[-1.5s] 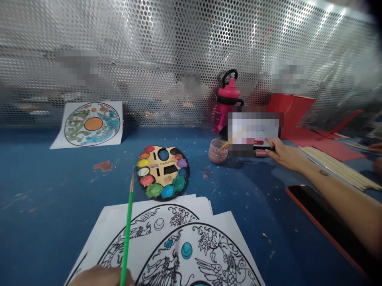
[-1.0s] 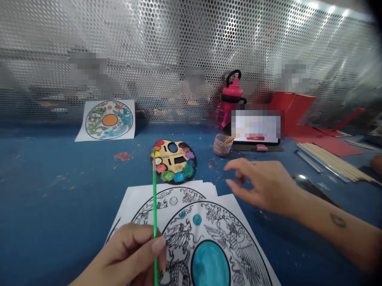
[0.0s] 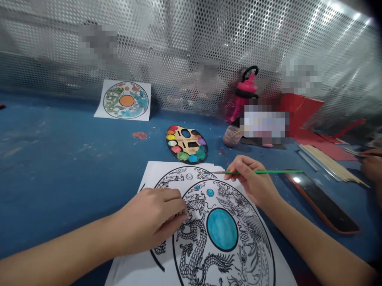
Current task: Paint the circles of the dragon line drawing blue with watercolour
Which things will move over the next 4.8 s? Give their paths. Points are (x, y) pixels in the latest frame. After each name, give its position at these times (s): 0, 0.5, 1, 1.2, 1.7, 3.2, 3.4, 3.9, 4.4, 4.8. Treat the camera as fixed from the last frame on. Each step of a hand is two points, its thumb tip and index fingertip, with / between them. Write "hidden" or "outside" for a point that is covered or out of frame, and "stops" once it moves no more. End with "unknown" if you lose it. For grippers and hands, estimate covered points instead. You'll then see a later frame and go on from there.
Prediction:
green paintbrush: (255, 172) (243, 172) (237, 172) stops
left hand: (184, 214)/(185, 217) (185, 209)/(190, 214) stops
right hand: (234, 160)/(234, 173) (215, 171)/(226, 174) (210, 172)/(221, 176) (210, 173)/(222, 178) stops

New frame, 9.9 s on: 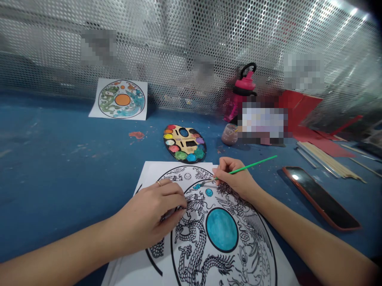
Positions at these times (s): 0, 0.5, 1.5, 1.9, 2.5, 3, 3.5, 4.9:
right hand: (212, 171)/(224, 176) (213, 170)/(225, 175) (204, 174)/(218, 178) (204, 174)/(218, 179) (204, 173)/(218, 179) (208, 170)/(222, 176) (211, 174)/(224, 175) (211, 180)/(223, 178)

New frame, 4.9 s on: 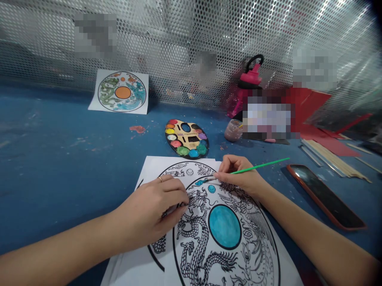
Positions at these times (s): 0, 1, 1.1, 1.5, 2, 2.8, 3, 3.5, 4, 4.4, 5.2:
right hand: (214, 176)/(227, 175) (216, 173)/(229, 173) (216, 173)/(229, 173) (218, 168)/(230, 171) (219, 164)/(227, 170) (216, 172)/(231, 172) (217, 171)/(231, 173) (216, 174)/(230, 174) stops

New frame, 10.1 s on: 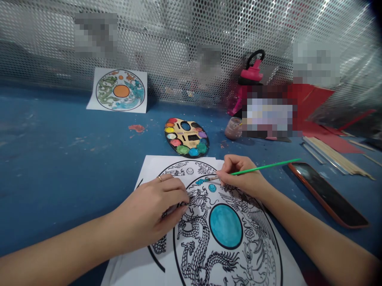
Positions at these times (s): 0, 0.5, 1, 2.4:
right hand: (216, 175)/(229, 175) (215, 175)/(228, 175) (217, 175)/(230, 175) (210, 179)/(223, 181)

